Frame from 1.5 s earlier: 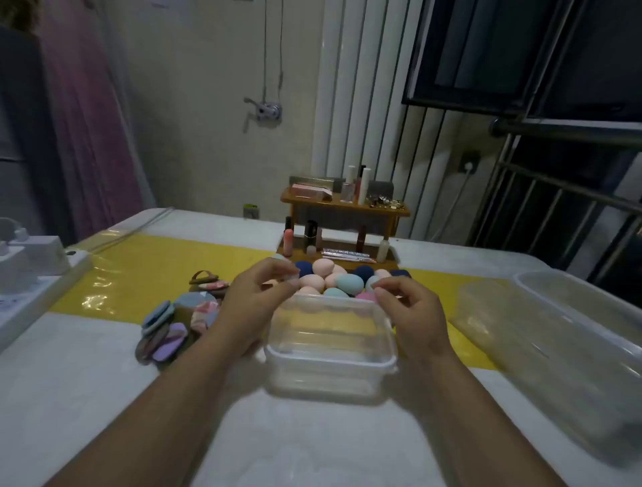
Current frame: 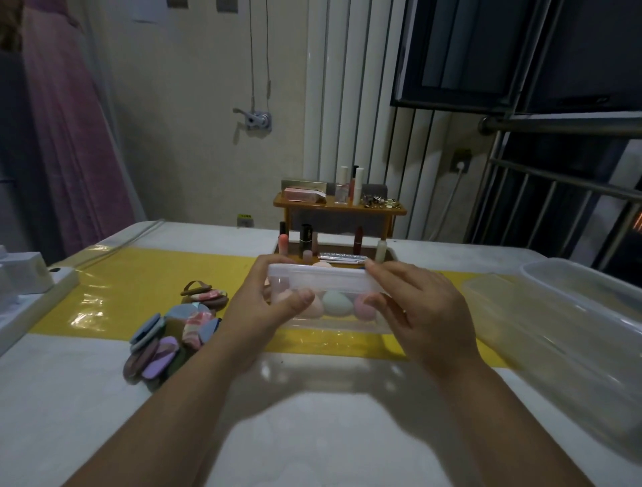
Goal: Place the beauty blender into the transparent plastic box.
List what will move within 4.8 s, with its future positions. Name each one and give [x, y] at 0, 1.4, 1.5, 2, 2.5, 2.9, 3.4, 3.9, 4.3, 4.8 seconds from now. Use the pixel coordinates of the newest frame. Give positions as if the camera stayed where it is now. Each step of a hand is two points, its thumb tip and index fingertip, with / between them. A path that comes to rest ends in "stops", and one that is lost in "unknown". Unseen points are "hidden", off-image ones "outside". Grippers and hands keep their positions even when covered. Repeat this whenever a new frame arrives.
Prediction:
clear plastic box with hinged lid: [326, 306] [328, 317] [329, 317] [336, 318] [329, 347] stops
light blue beauty blender: hidden hidden hidden hidden [388, 315] [388, 315] [388, 315] [388, 315] [393, 309] [332, 296]
left hand: [312, 294]/[298, 264] [306, 291]/[311, 263] [306, 292]/[311, 262] [297, 291]/[296, 249] [275, 311]/[294, 280] [285, 314]/[295, 283] [286, 307]/[291, 266] [281, 309]/[286, 268] [280, 307]/[286, 267] [275, 310]/[288, 268]
right hand: [369, 288]/[370, 259] [338, 277]/[343, 281] [338, 279]/[345, 284] [385, 276]/[380, 274] [398, 273]/[403, 272] [390, 295]/[386, 273] [367, 303]/[377, 271] [398, 319]/[392, 297] [388, 308]/[390, 296] [336, 292]/[340, 285]

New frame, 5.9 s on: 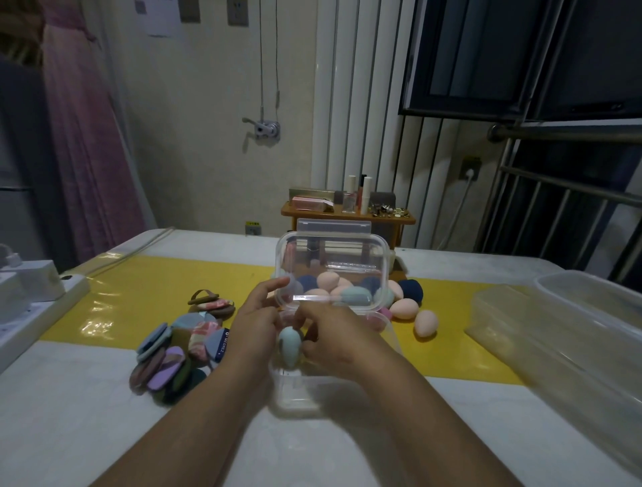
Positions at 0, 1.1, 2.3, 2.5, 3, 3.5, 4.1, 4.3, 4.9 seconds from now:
peach beauty blender: [425, 323] [425, 323] [408, 291] [380, 290] [321, 331] [317, 343] stops
right hand: [299, 342]/[291, 325] [318, 320]/[303, 312] [406, 290]/[412, 283] [376, 290]/[381, 280] [327, 327]/[330, 323] [320, 336]/[322, 333] [329, 332]/[319, 331] [330, 332]/[319, 336] [391, 298]/[382, 295]

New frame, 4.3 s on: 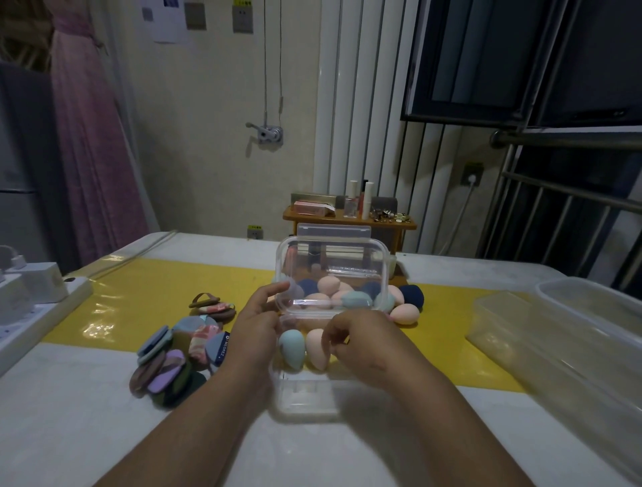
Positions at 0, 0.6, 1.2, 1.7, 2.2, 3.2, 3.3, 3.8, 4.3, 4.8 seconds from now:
peach beauty blender: [404, 314] [405, 319] [406, 322] [399, 284] [350, 330] [338, 347] stops
right hand: [330, 337]/[319, 341] [391, 303]/[382, 300] [420, 324]/[413, 305] [389, 286]/[409, 275] [352, 313]/[337, 301] [343, 339]/[337, 332] [344, 339]/[338, 332] [346, 334]/[339, 328] [401, 306]/[388, 304] [381, 322]/[380, 314]

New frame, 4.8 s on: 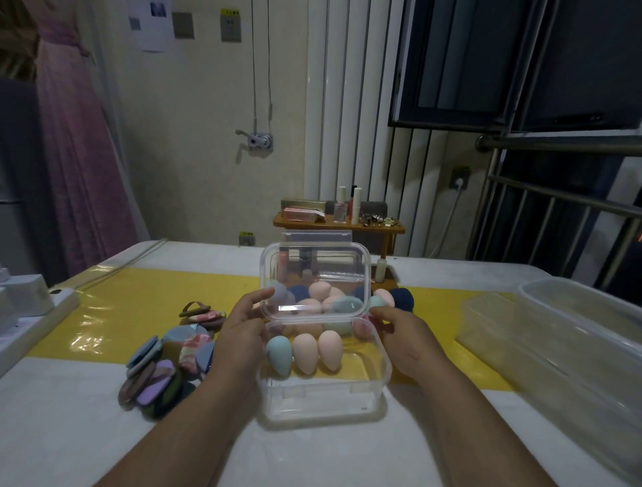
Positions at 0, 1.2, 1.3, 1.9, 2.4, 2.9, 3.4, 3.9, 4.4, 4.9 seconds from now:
hot pink beauty blender: [365, 327] [356, 331] [357, 337] [354, 346] stops
light blue beauty blender: [347, 306] hidden hidden hidden hidden hidden hidden hidden [375, 335] [391, 303]
right hand: [372, 326]/[371, 318] [357, 327]/[359, 319] [354, 340]/[357, 330] [352, 338]/[355, 335] [347, 332]/[350, 333] [346, 331]/[352, 330] [360, 341]/[353, 329] [375, 318]/[370, 315] [371, 342]/[371, 325] [384, 307]/[384, 290]

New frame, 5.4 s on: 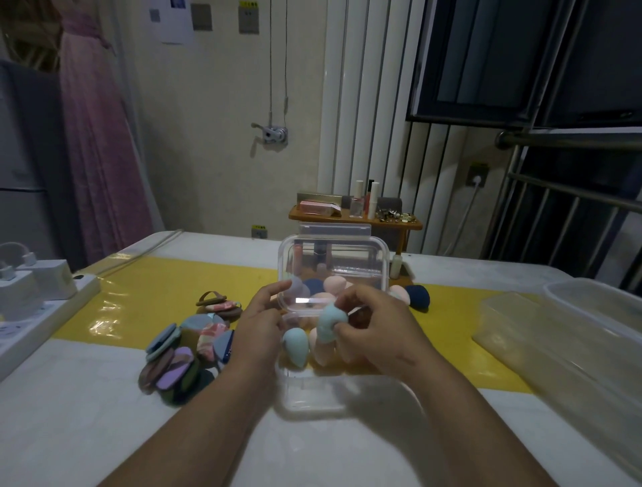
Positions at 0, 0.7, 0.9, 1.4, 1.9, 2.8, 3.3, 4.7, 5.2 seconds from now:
light blue beauty blender: [331, 323] [299, 362] stops
pale green beauty blender: [391, 303] [391, 303] [391, 303] [391, 303] [391, 303] [391, 300] [410, 291] [325, 360] [325, 363]
right hand: [336, 321]/[336, 309] [303, 360]/[299, 341] [301, 362]/[302, 345] [314, 352]/[299, 359] [341, 317]/[319, 319] [376, 316]/[387, 334] [402, 294]/[419, 305] [332, 366]/[329, 346] [332, 365]/[329, 348]

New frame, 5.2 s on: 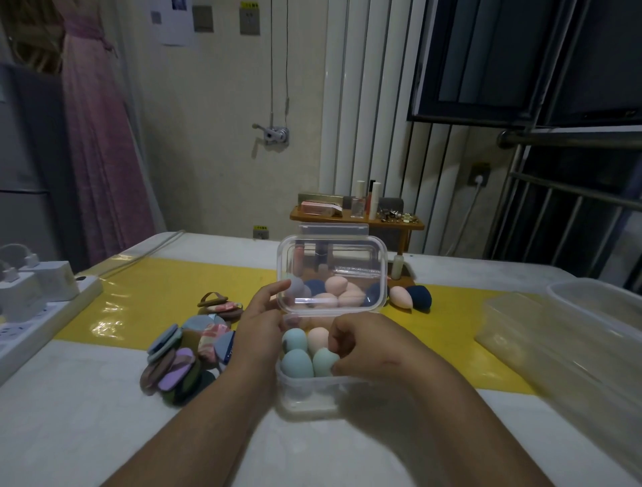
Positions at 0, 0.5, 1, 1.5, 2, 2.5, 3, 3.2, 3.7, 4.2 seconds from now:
peach beauty blender: [401, 298] [401, 298] [401, 298] [401, 298] [400, 298] [409, 301] [365, 325] [358, 344] [347, 352] [348, 353]
right hand: [333, 366]/[331, 349] [333, 368]/[330, 345] [369, 299]/[366, 303] [398, 326]/[397, 287] [395, 318]/[406, 285] [403, 297]/[412, 292] [367, 315]/[368, 308] [356, 330]/[361, 329] [344, 349]/[346, 338] [350, 351]/[348, 339]

